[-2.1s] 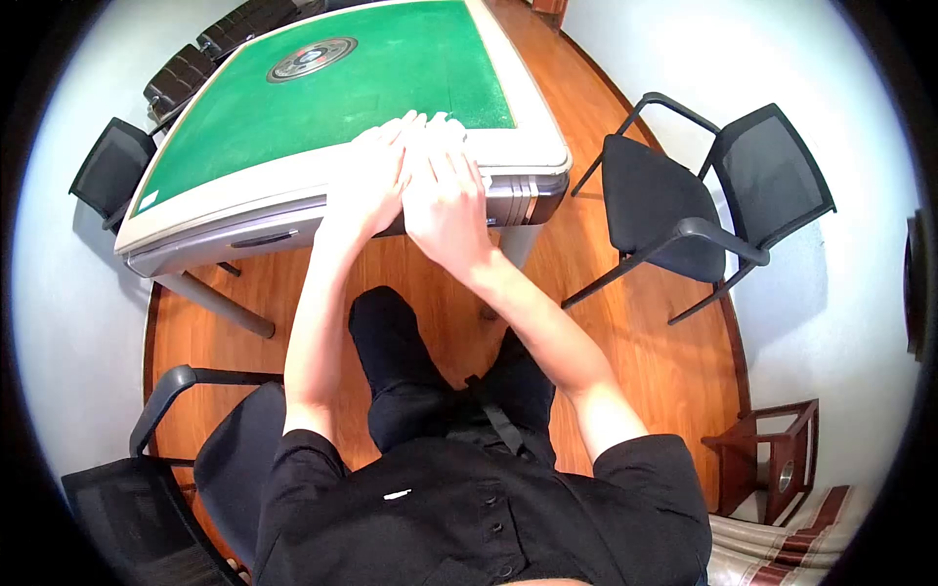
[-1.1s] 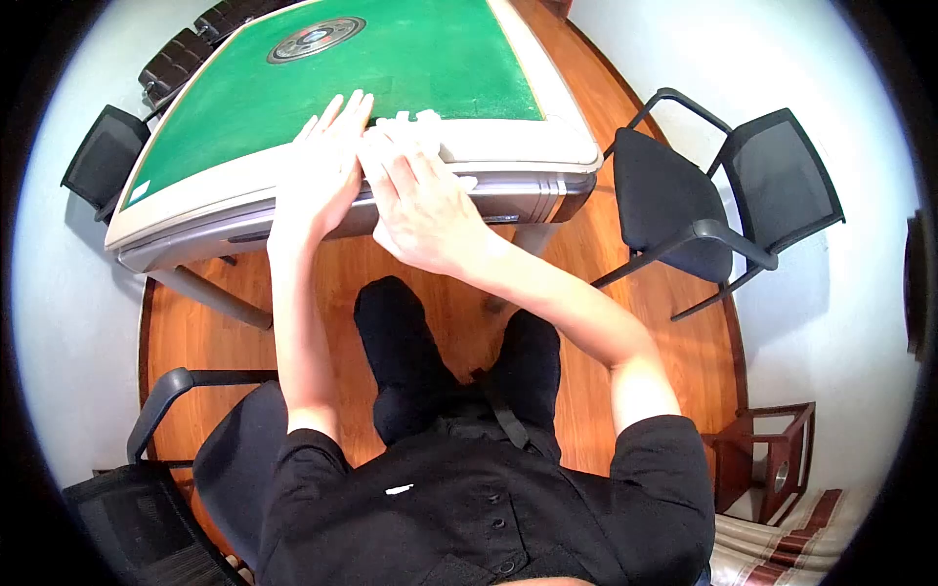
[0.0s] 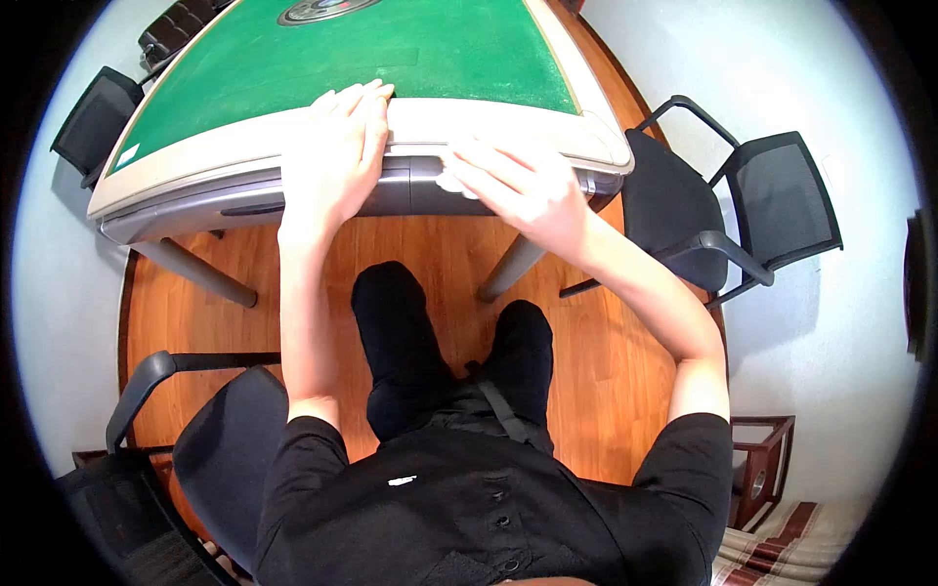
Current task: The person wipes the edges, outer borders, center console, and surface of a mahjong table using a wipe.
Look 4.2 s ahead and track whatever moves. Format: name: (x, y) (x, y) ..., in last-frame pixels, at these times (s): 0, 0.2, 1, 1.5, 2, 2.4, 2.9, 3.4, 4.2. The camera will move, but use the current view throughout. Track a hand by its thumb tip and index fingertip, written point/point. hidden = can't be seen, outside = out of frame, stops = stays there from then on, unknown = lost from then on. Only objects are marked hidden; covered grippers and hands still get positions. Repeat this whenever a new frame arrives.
crumpled white wipe: (457, 179) (425, 175) (447, 175) (547, 180) (536, 176) (551, 175) (569, 174) (555, 181) (533, 193)
left hand: (382, 110)/(381, 88) (379, 116)/(382, 88) (381, 109)/(383, 90) (383, 109)/(384, 87) (387, 106)/(384, 79) (367, 103)/(375, 85) stops
right hand: (477, 183)/(453, 160) (442, 184)/(435, 161) (459, 185)/(453, 176) (562, 175)/(548, 143) (517, 177)/(537, 111) (383, 169)/(376, 104) (557, 181)/(571, 120) (398, 179)/(411, 103) (564, 215)/(555, 186)

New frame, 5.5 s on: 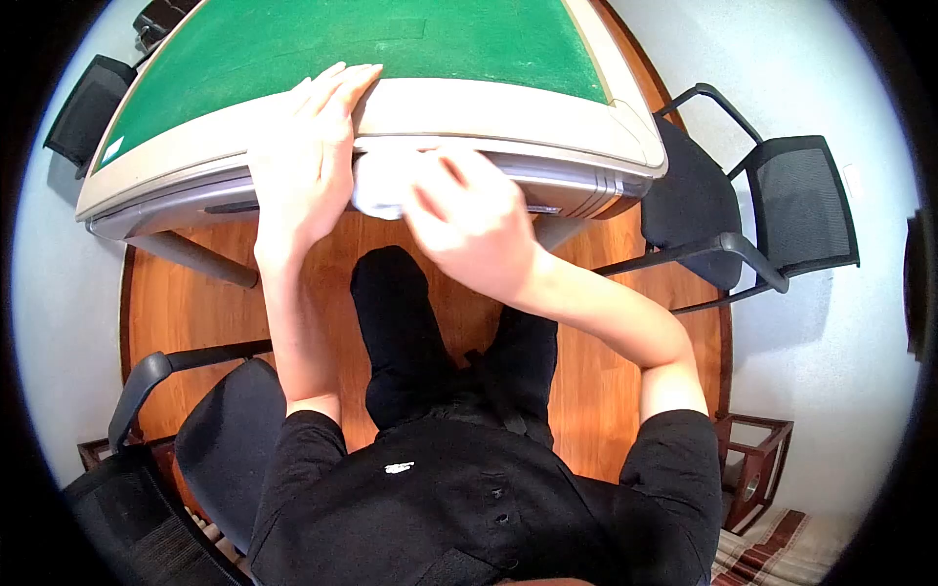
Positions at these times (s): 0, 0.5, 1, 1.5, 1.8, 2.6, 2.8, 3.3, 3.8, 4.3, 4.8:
crumpled white wipe: (383, 182) (583, 195) (363, 184) (582, 199) (581, 201) (408, 162) (525, 45) hidden outside outside outside
left hand: (337, 102)/(368, 70) (337, 104)/(369, 70) (331, 110)/(363, 70) (330, 111)/(366, 76) (333, 112)/(366, 73) (370, 92)/(381, 70) (538, 41)/(521, 24) unknown
right hand: (424, 211)/(411, 180) (617, 220)/(610, 190) (388, 213)/(384, 194) (622, 217)/(608, 190) (614, 223)/(601, 190) (446, 184)/(436, 144) (550, 68)/(564, 34) unknown

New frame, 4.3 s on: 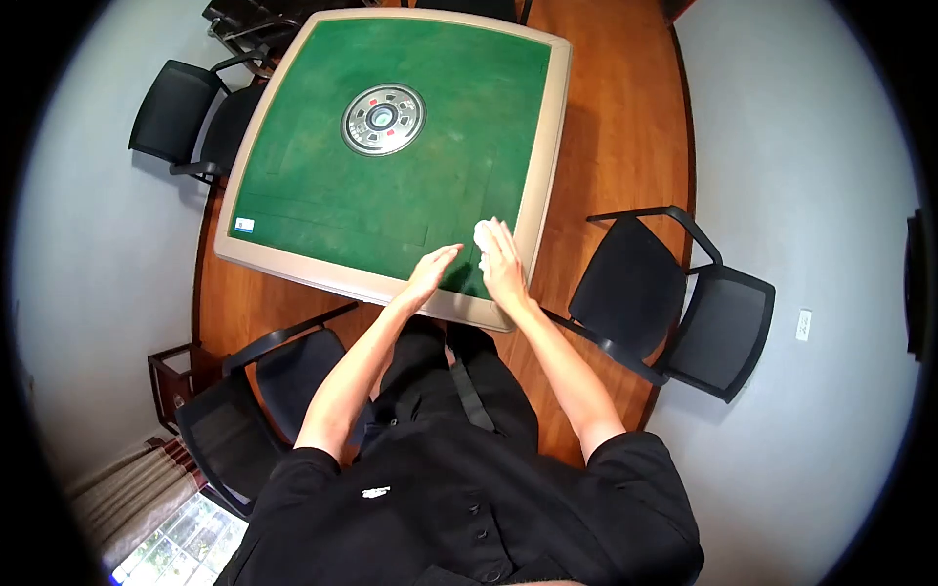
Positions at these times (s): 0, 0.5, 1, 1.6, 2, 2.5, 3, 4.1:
crumpled white wipe: (484, 236) (501, 166) (490, 121) (452, 143) (479, 116) (448, 172) (449, 121) hidden
left hand: (457, 249)/(462, 245) (436, 188)/(427, 161) stops
right hand: (487, 253)/(485, 224) (473, 160)/(468, 132) (465, 117)/(463, 92) (468, 157)/(446, 134) (458, 120)/(454, 99) (472, 185)/(442, 165) (456, 131)/(442, 116) (433, 123)/(433, 102)

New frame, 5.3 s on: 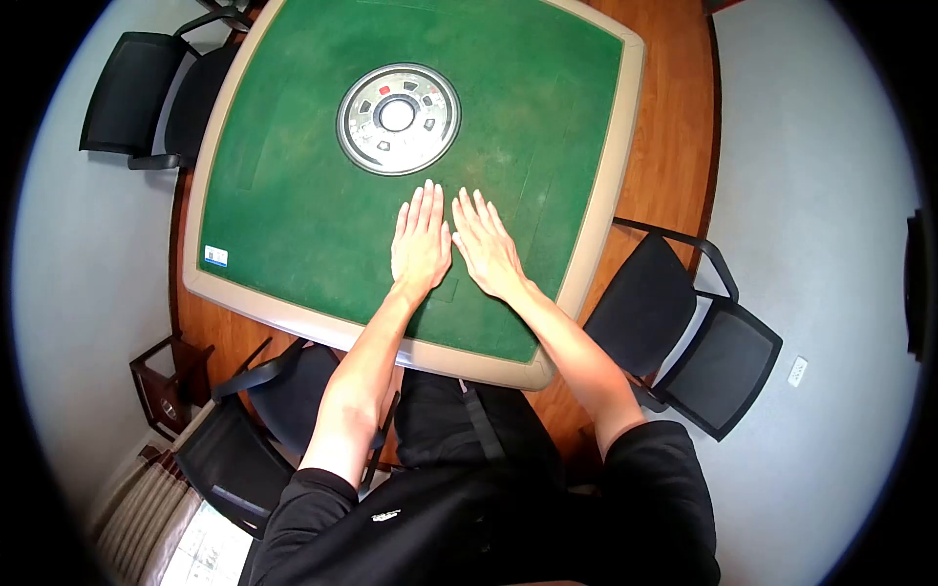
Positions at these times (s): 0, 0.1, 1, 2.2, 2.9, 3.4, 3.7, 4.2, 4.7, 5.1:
crumpled white wipe: hidden hidden hidden hidden hidden (386, 143) (387, 89) (388, 95) (408, 150) (396, 153)
left hand: (445, 226)/(437, 187) (445, 226)/(437, 187) (423, 222)/(412, 184) (404, 190)/(389, 154) stops
right hand: (457, 234)/(459, 197) (458, 225)/(459, 187) (445, 217)/(440, 179) (404, 158)/(394, 117) (402, 140)/(381, 107) (401, 158)/(385, 123) (402, 92)/(383, 63) (405, 100)/(381, 75) (407, 155)/(403, 121) (364, 90)/(360, 63)

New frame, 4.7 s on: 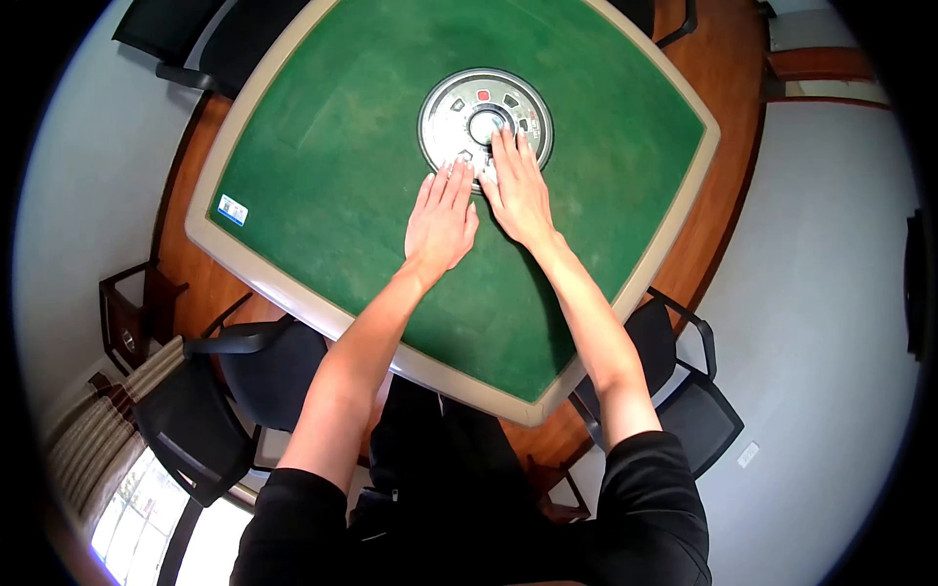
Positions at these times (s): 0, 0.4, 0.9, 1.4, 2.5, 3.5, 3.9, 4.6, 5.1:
crumpled white wipe: (490, 170) (476, 168) (459, 165) (447, 70) hidden hidden hidden hidden hidden
right hand: (487, 174)/(494, 137) (458, 85)/(464, 54) (472, 176)/(459, 136) (456, 72)/(446, 41) (440, 67)/(451, 43) (503, 70)/(514, 46) (491, 168)/(507, 133) (482, 138)/(489, 102) (509, 81)/(528, 57)

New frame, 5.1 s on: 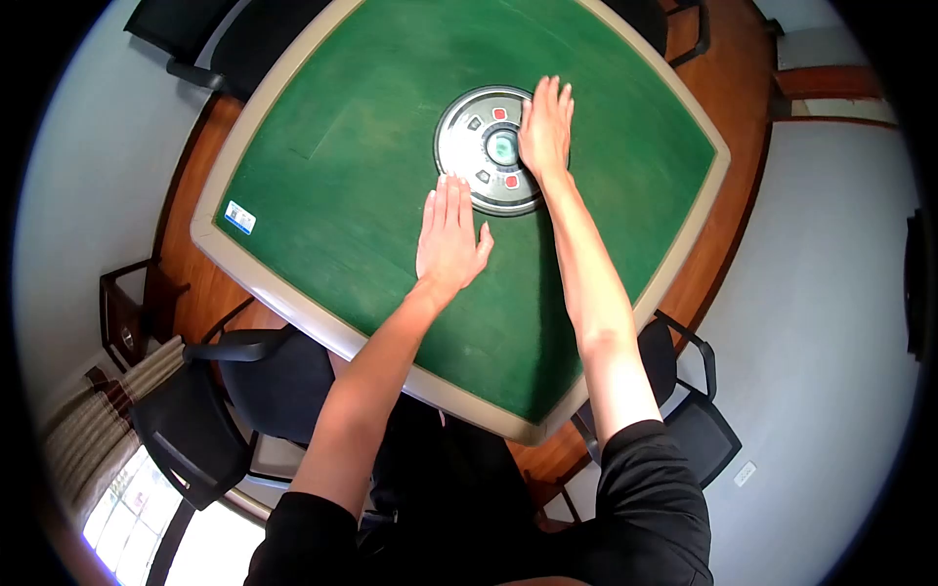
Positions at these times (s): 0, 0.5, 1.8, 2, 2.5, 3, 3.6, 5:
left hand: (484, 226)/(458, 178) (485, 226)/(456, 180) (467, 217)/(432, 177) (471, 215)/(441, 175) (469, 214)/(442, 173) stops
right hand: (526, 100)/(546, 77) (468, 183)/(466, 145) (434, 173)/(430, 132) (425, 99)/(429, 65) (541, 110)/(556, 79) (447, 167)/(450, 126) (539, 137)/(554, 101) (467, 185)/(475, 143)

